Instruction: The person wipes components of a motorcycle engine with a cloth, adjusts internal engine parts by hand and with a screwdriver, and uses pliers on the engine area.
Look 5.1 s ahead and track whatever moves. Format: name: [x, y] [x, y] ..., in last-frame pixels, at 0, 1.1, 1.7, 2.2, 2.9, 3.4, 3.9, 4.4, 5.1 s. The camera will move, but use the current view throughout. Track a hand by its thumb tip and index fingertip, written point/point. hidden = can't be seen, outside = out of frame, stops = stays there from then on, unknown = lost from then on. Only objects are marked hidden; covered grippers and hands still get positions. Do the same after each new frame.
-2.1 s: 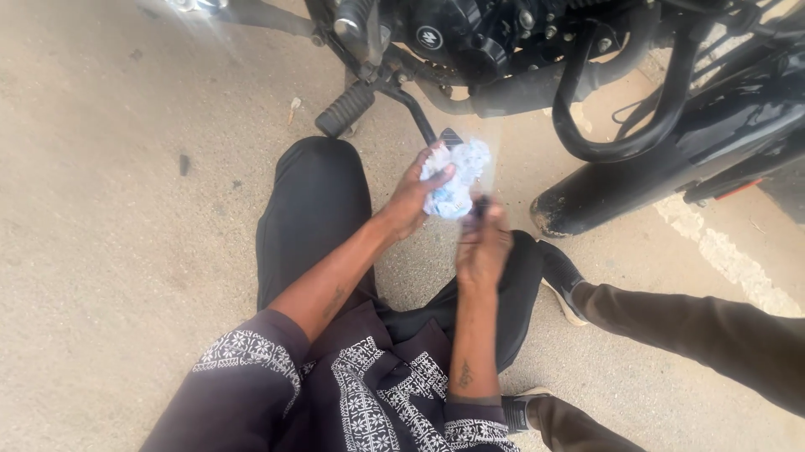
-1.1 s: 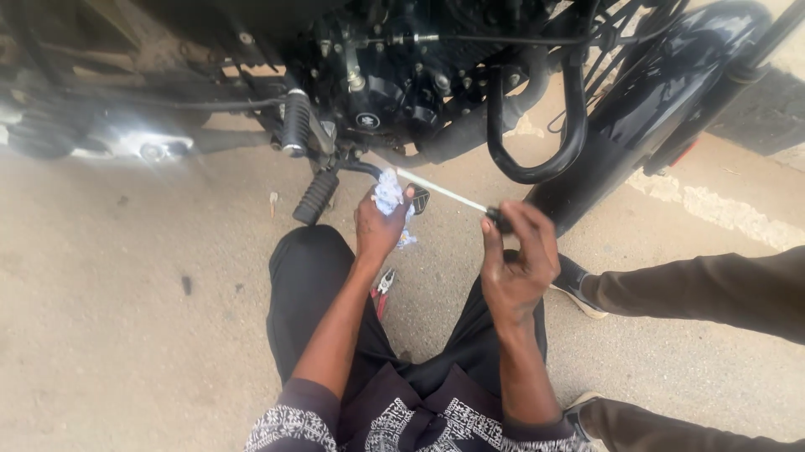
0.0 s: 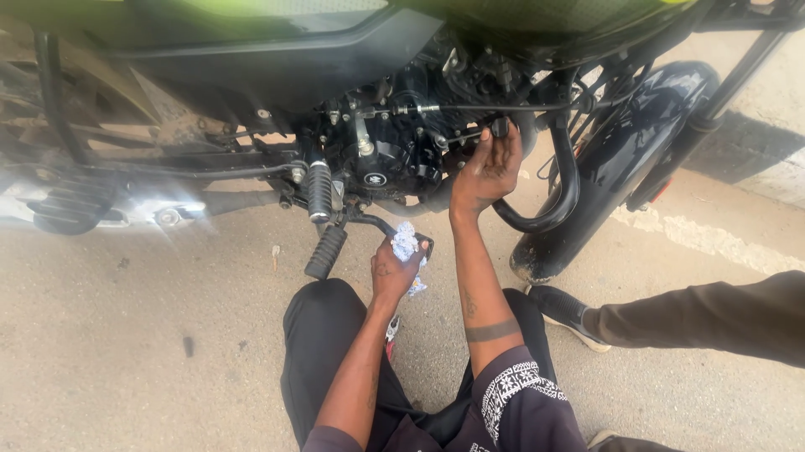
oil dipstick with black cap: [479, 133] [455, 140] stops
right hand: [485, 134]/[508, 121] [447, 145]/[458, 125] [439, 138]/[459, 129] [438, 139]/[457, 143] [439, 139]/[453, 137] [437, 139]/[454, 136] [441, 135]/[458, 141] [435, 137]/[454, 139] [443, 128]/[453, 138]

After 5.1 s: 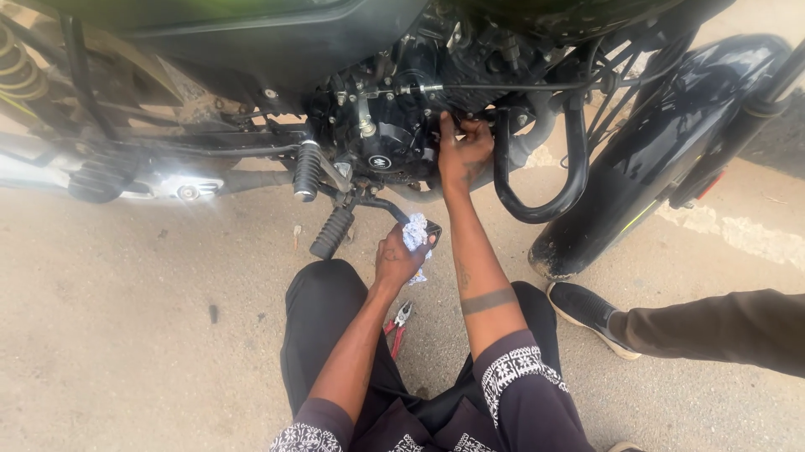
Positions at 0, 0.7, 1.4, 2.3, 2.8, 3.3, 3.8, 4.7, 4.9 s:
right hand: [446, 114]/[457, 125] [444, 122]/[454, 114] [456, 116]/[460, 111] [448, 119]/[459, 122] [454, 128]/[459, 110] [451, 129]/[457, 122] [462, 135]/[458, 121] [460, 141]/[459, 134] [461, 140]/[462, 142]

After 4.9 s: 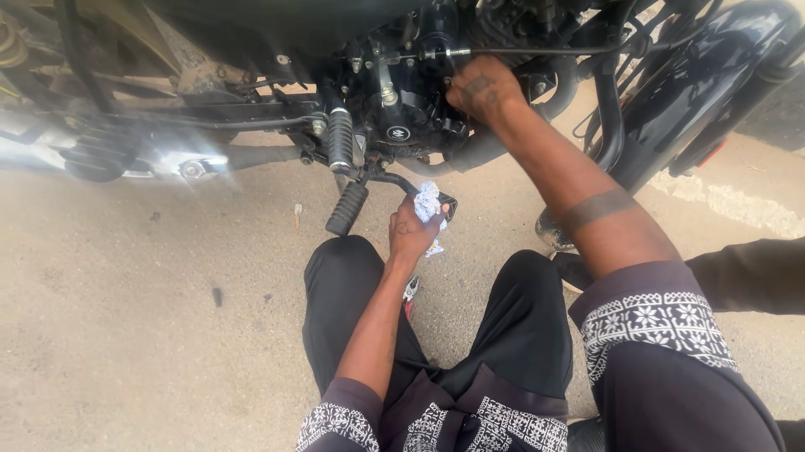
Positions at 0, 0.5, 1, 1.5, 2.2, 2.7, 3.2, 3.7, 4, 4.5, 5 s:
right hand: [471, 101]/[472, 104] [473, 95]/[484, 77] [479, 88]/[480, 74] [481, 89]/[476, 70] [474, 84]/[472, 67] [467, 82]/[476, 69] [468, 80]/[481, 64] [462, 77]/[487, 60] [465, 82]/[472, 68] [465, 80]/[478, 61] [464, 83]/[482, 64]

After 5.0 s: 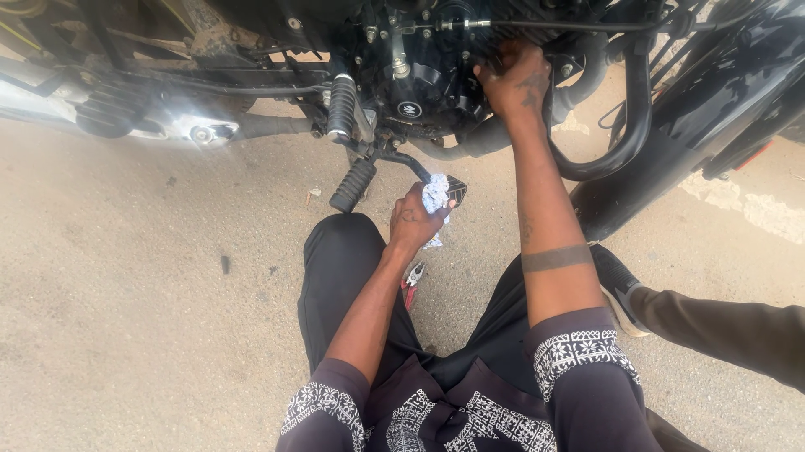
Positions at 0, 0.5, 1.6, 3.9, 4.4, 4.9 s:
oil dipstick with black cap: [496, 60] [494, 67] [495, 66] hidden hidden [657, 67]
left hand: [453, 205]/[422, 184] [452, 207]/[423, 184] [452, 206]/[424, 182] [457, 209]/[433, 190] [458, 210]/[431, 188] [457, 188]/[429, 180]

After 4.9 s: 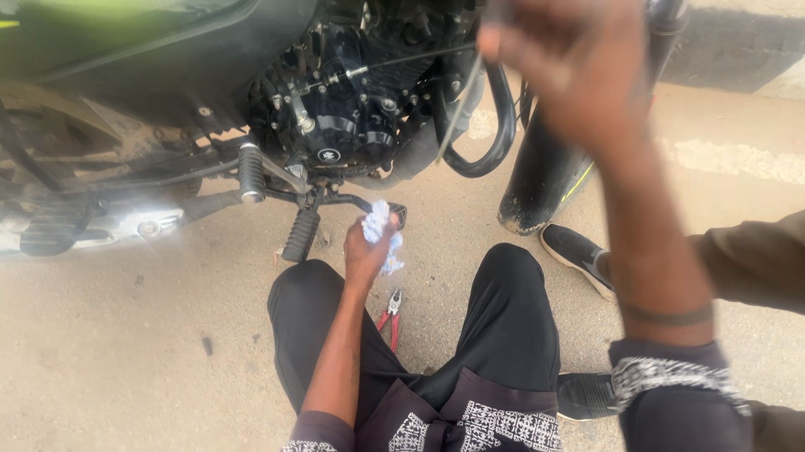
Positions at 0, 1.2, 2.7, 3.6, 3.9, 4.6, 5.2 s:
crumpled white-blue cloth: [377, 225] [388, 250] [377, 238] [317, 211] stops
oil dipstick with black cap: [465, 94] [417, 238] [390, 118] [401, 112] [398, 110] stops
left hand: [390, 220]/[367, 218] [394, 252]/[376, 237] [386, 228]/[374, 230] [322, 203]/[308, 209] stops
right hand: [478, 80]/[491, 40] [434, 237]/[446, 217] [392, 123]/[390, 100] [386, 113]/[400, 95] [379, 109]/[397, 96] [382, 103]/[400, 90] [386, 105]/[398, 96]

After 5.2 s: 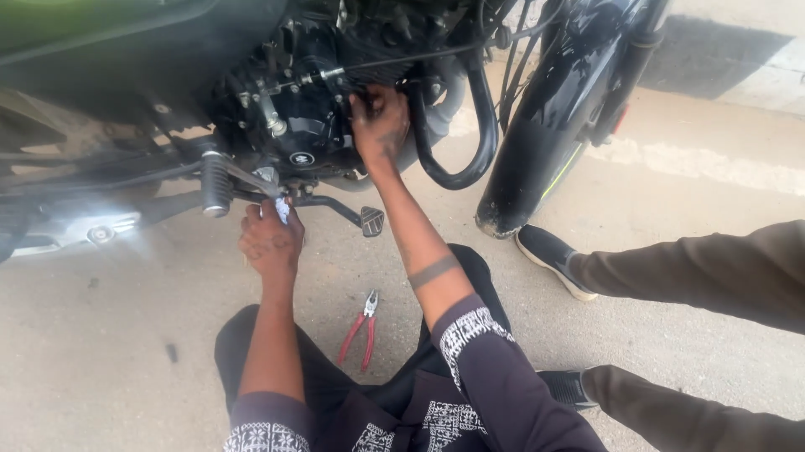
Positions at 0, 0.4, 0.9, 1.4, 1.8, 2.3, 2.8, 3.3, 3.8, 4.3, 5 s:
oil dipstick with black cap: [366, 104] [373, 106] [370, 105] [378, 114] [372, 106] [379, 122] [377, 121] hidden hidden hidden hidden
right hand: [355, 103]/[368, 94] [357, 109]/[374, 94] [357, 104]/[371, 86] [366, 111]/[369, 93] [362, 105]/[371, 100] [369, 114]/[371, 98] [361, 114]/[373, 107] [356, 116]/[375, 116] [371, 102]/[381, 109] [376, 119]/[364, 111] [394, 107]/[374, 84]

